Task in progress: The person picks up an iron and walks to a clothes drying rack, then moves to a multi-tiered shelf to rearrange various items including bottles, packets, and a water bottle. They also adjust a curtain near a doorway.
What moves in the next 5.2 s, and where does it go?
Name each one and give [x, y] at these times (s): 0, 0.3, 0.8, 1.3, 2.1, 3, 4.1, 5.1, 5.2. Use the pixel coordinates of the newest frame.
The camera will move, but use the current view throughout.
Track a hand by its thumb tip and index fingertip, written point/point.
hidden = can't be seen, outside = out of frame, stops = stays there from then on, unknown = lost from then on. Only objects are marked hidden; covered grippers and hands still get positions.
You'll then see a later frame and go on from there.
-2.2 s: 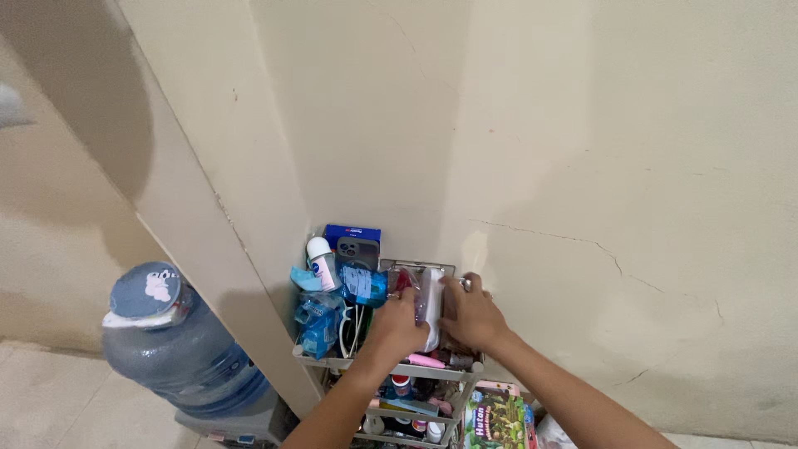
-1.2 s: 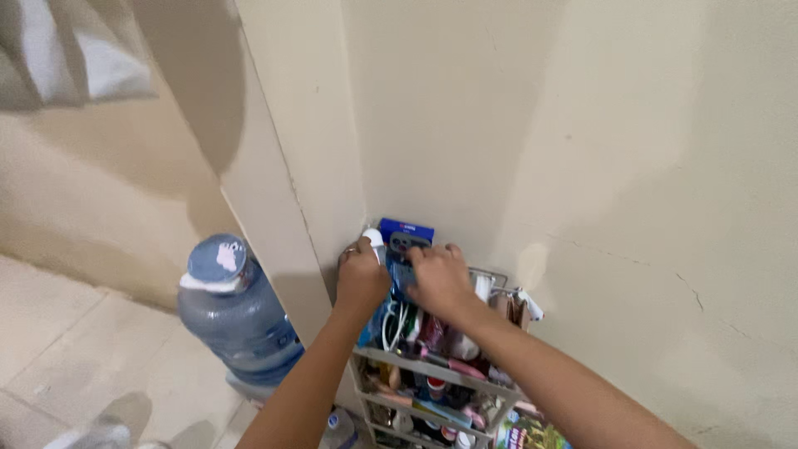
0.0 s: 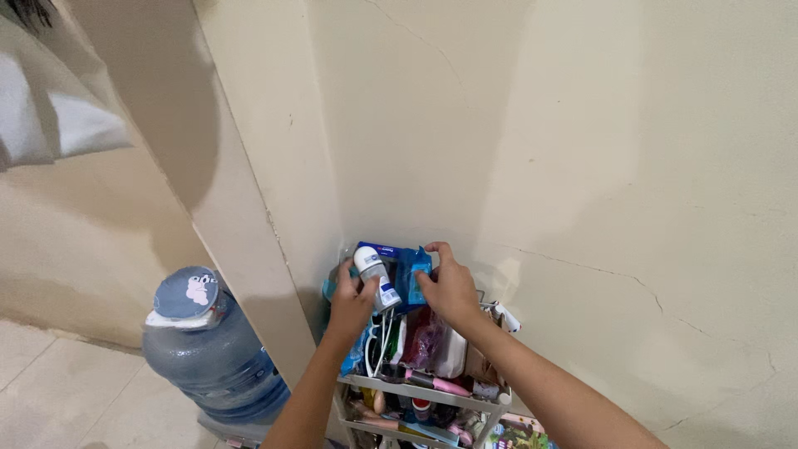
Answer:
white roll-on deodorant: [377, 277] [385, 283] [386, 276] [444, 267] [409, 373] [361, 402] [362, 413] [368, 406] [369, 403]
shiny dark blue packet: [414, 276] [414, 273] [417, 302] stops
left hand: [377, 276]/[357, 255] [379, 276]/[377, 266] [382, 271]/[380, 252] [426, 281]/[421, 253] [411, 398]/[398, 376] [366, 414]/[351, 389] [365, 417]/[352, 405] [371, 414]/[359, 400] [371, 411]/[359, 400]
right hand: [419, 273]/[430, 251] [421, 271]/[435, 250] [413, 269]/[424, 252] [440, 250]/[439, 247] [400, 372]/[403, 348] [352, 418]/[364, 391] [376, 432]/[382, 422] [382, 430]/[388, 425] [382, 430]/[388, 425]

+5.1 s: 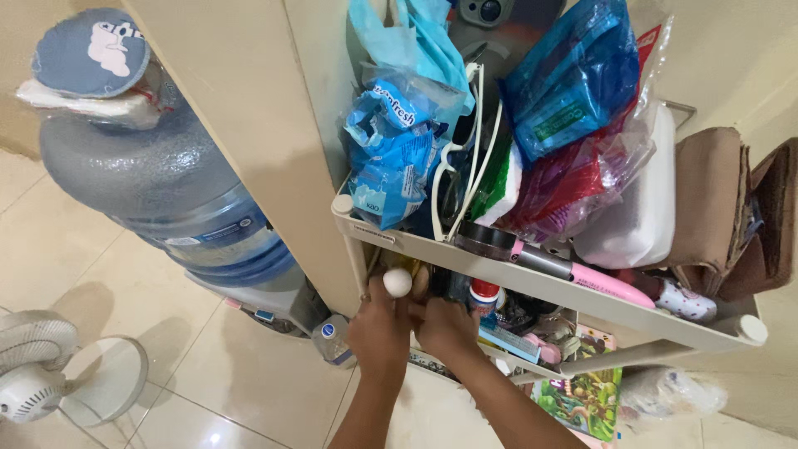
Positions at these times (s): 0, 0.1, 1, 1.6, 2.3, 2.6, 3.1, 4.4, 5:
white roll-on deodorant: [398, 284] [399, 279] [402, 276] [401, 272] [385, 263] stops
light blue cloth: [409, 40] [409, 40] [409, 40] [409, 40] [409, 40] [409, 40] [405, 2] outside outside
left hand: [401, 296]/[384, 274] [402, 293]/[384, 273] [418, 281]/[385, 249] [417, 286]/[388, 252] [397, 338]/[403, 264] [424, 248]/outside outside outside unknown
right hand: [414, 321]/[424, 316] [415, 322]/[423, 315] [432, 309]/[431, 304] [433, 317]/[432, 307] [465, 384]/[464, 347] unknown

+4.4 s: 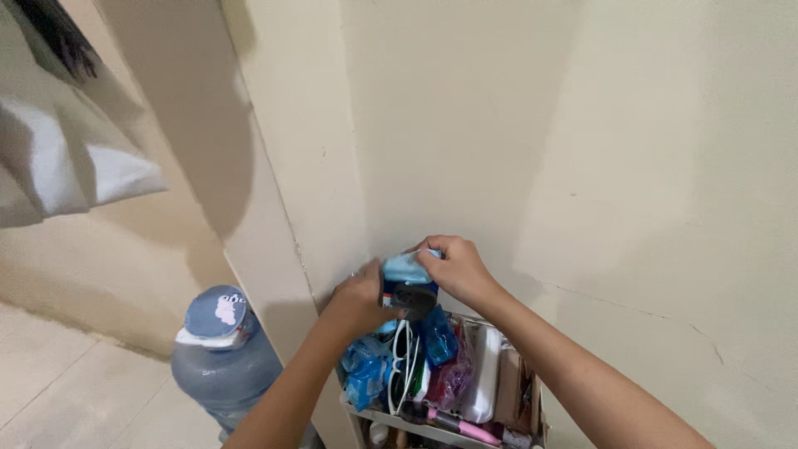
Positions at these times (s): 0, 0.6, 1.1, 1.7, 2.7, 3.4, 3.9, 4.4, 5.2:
shiny dark blue packet: [436, 337] [436, 337] [436, 337] [436, 337] [436, 337] [450, 327] [464, 315] [440, 292] [449, 289]
red and purple packet: [451, 374] [451, 374] [451, 374] [451, 374] [451, 374] [451, 374] [476, 363] [507, 307] [481, 264]
light blue cloth: [408, 267] [435, 253] [430, 267] [459, 272] hidden [419, 306] hidden hidden hidden
left hand: [392, 315]/[379, 267] [410, 268]/[407, 265] [427, 272]/[407, 238] [458, 279]/[455, 242] [398, 266]/[411, 270] [447, 327]/[438, 287] [465, 320]/[459, 288] [438, 294]/[440, 291] [452, 291]/[445, 278]
right hand: [419, 253]/[417, 258] [459, 245]/[455, 235] [436, 253]/[424, 253] [457, 257]/[434, 258] [436, 318]/[456, 307] [469, 329]/[465, 314] [483, 319]/[480, 300] [521, 263]/[516, 249] [476, 293]/[489, 244]

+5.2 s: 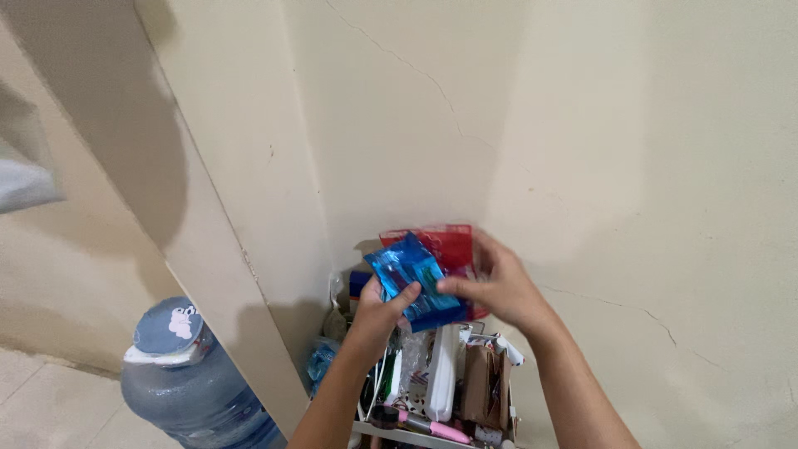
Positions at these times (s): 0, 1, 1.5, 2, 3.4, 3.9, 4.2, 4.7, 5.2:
shiny dark blue packet: [415, 282] [477, 312] [474, 308] [447, 303] [486, 294] [512, 283] [525, 278] [645, 343] outside
red and purple packet: [446, 256] [509, 294] [514, 294] [489, 287] [456, 283] [489, 275] [497, 274] [605, 331] [600, 420]
light blue cloth: hidden hidden hidden hidden hidden [390, 287] [403, 286] [518, 322] [526, 426]
crumpled blue wipes packet: [323, 362] [323, 362] [323, 362] [342, 375] [420, 312] [449, 292] [467, 287] [585, 347] outside
white plastic case: [443, 372] [449, 362] [455, 383] [447, 377] stops
left hand: [416, 283]/[410, 271] [466, 400]/[435, 392] [464, 379]/[435, 378] [344, 357]/[344, 314] [443, 244]/[458, 247] [397, 249]/[411, 268] [433, 293]/[427, 283] [538, 317]/[551, 326] [570, 438]/[546, 394]
right hand: [439, 283]/[450, 233] [491, 314]/[499, 284] [491, 311]/[500, 287] [466, 307]/[471, 285] [493, 295]/[485, 271] [520, 287]/[519, 270] [535, 288]/[533, 268] [647, 352]/[638, 328] outside/[639, 414]

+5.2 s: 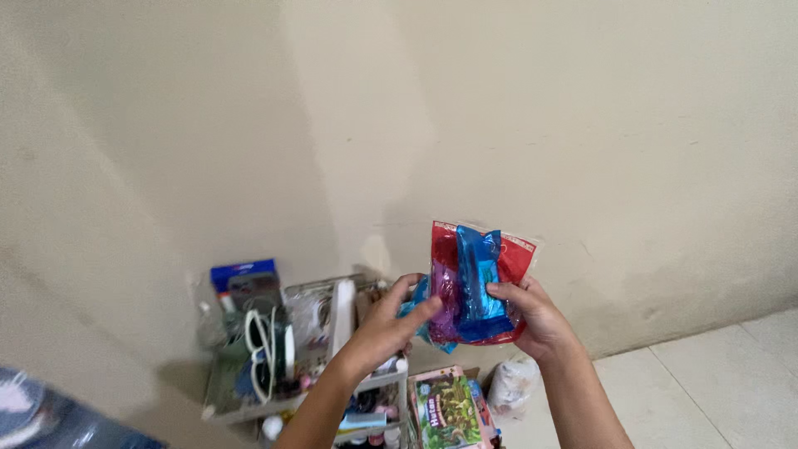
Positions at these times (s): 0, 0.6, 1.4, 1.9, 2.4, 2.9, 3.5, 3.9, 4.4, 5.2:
shiny dark blue packet: [481, 283] [473, 370] [698, 392] [710, 364] [634, 351] [595, 377] [523, 381] [477, 418] [462, 440] [469, 400]
red and purple packet: [454, 279] [518, 350] [757, 381] [674, 375] [606, 369] [566, 389] [505, 399] [460, 433] outside [446, 410]
light blue cloth: [407, 308] [404, 401] [619, 398] [635, 427] outside hidden hidden hidden hidden hidden
crumpled blue wipes packet: [426, 312] [509, 363] outside [627, 418] [600, 433] outside [388, 420] outside outside [378, 393]
left hand: [433, 300]/[421, 281] [442, 410]/[421, 351] [665, 405]/[631, 349] [685, 438]/[660, 384] outside/[586, 404] outside [390, 439]/[390, 437] outside outside [386, 392]/[365, 408]
right hand: [490, 285]/[482, 266] [501, 375]/[485, 349] [746, 402]/[714, 367] [729, 376]/[699, 362] [647, 362]/[624, 358] [607, 381]/[585, 375] [542, 390]/[527, 371] [492, 422]/[486, 397] [474, 442]/[465, 420] [481, 405]/[480, 380]

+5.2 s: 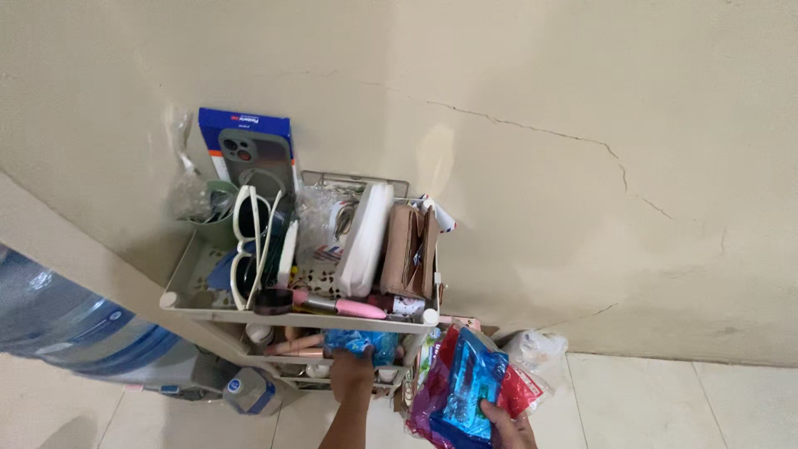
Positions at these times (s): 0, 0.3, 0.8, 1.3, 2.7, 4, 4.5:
shiny dark blue packet: [471, 390] [474, 387] [476, 371] [315, 226] [279, 217] [280, 168] [280, 168]
red and purple packet: [439, 393] [440, 387] [436, 375] [341, 279] [301, 226] [301, 165] [301, 165]
light blue cloth: hidden hidden hidden [226, 271] [192, 218] [215, 233] [197, 237]
crumpled blue wipes packet: [363, 344] [358, 346] [340, 355] stops
white-framed sunglasses: [252, 246] [252, 246] [252, 246] [252, 246] [222, 201] [239, 229] [227, 229]
left hand: [372, 346]/[343, 353] [367, 352]/[342, 365] [322, 362]/[315, 369] [253, 249]/[267, 237] [227, 210]/[203, 205] [206, 239]/[220, 221] [194, 245]/[202, 227]
right hand: [485, 404]/[493, 371] [487, 408]/[499, 373] [490, 401]/[499, 356] [343, 241]/[381, 219] [305, 208]/[329, 178] [220, 235]/[246, 203] [261, 240]/[247, 199]

